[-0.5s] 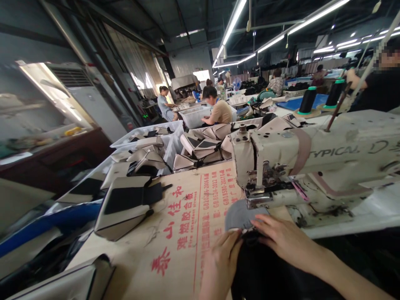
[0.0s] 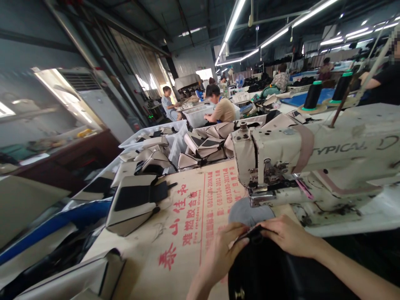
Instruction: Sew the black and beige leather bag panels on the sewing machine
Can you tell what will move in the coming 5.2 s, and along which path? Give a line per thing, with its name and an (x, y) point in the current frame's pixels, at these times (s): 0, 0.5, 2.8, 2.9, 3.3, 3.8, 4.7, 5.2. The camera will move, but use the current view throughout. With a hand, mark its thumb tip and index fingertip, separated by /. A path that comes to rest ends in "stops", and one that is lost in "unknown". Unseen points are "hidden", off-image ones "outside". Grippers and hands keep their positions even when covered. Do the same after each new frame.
black and beige leather bag: (266, 271) (272, 263) (239, 234) (235, 236) (225, 240) (222, 230) (221, 238) (222, 236)
left hand: (247, 237)/(254, 232) (246, 229)/(253, 217) unknown
right hand: (262, 234)/(258, 237) (260, 228)/(266, 236) (252, 197)/(248, 198) (252, 197)/(248, 198) (253, 201)/(249, 200) (252, 195)/(248, 196) (252, 196)/(250, 199) unknown

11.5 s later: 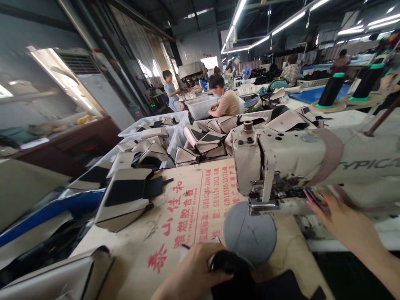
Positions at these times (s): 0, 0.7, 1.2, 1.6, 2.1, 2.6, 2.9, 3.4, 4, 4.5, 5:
black and beige leather bag: (247, 285) outside outside outside outside outside outside outside outside outside outside
pink thread snips: (314, 200) (268, 255) (245, 253) (240, 261) outside outside outside outside outside outside outside
left hand: (230, 278)/(233, 267) (224, 271)/(228, 255) (222, 271)/(226, 258) (216, 290)/(224, 275) outside outside outside outside outside outside outside
right hand: (316, 207)/(324, 193) (268, 259)/(258, 256) (239, 246)/(244, 264) (234, 253)/(241, 271) (259, 296)/outside outside outside outside outside outside outside

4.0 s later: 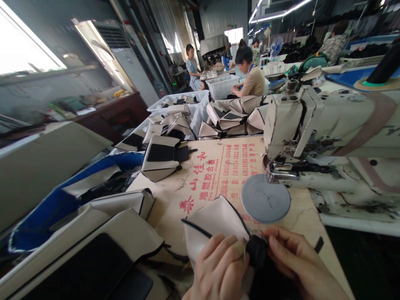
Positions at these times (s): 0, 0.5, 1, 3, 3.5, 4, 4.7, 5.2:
pink thread snips: (285, 240) (288, 236) (286, 232) hidden hidden hidden hidden hidden
left hand: (242, 260)/(249, 266) (241, 256)/(252, 262) (243, 255)/(254, 261) (260, 174)/(261, 169) (259, 168)/(259, 171) (261, 175)/(262, 179) (261, 173)/(262, 174) (264, 168)/(265, 173)
right hand: (269, 240)/(262, 245) (278, 239)/(279, 240) (273, 237)/(279, 239) unknown

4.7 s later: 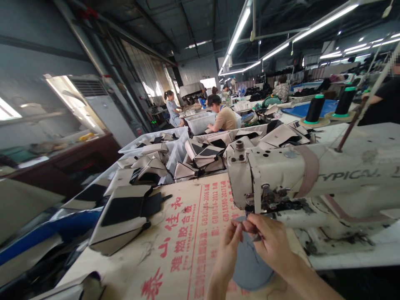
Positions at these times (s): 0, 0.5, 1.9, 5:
pink thread snips: hidden hidden (271, 256) (309, 213)
left hand: (243, 230)/(244, 231) (244, 226)/(246, 230) (260, 269)/(264, 279) unknown
right hand: (252, 229)/(246, 227) (263, 241)/(250, 239) (257, 249)/(252, 253) (314, 232)/(313, 212)

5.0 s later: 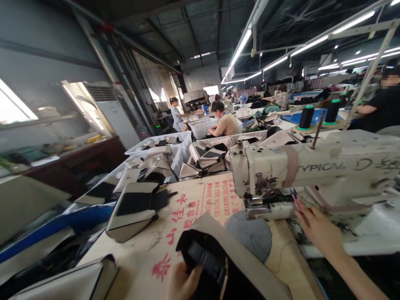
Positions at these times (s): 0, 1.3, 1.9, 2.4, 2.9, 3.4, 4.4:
black and beige leather bag: hidden (240, 278) (242, 280) (242, 276) (243, 276) (242, 279) (246, 287)
right hand: (300, 216)/(301, 201) (252, 280)/(245, 256) (253, 243)/(244, 234) (252, 244)/(244, 243) (246, 252)/(243, 247) (246, 255)/(255, 258) (247, 241)/(248, 244)

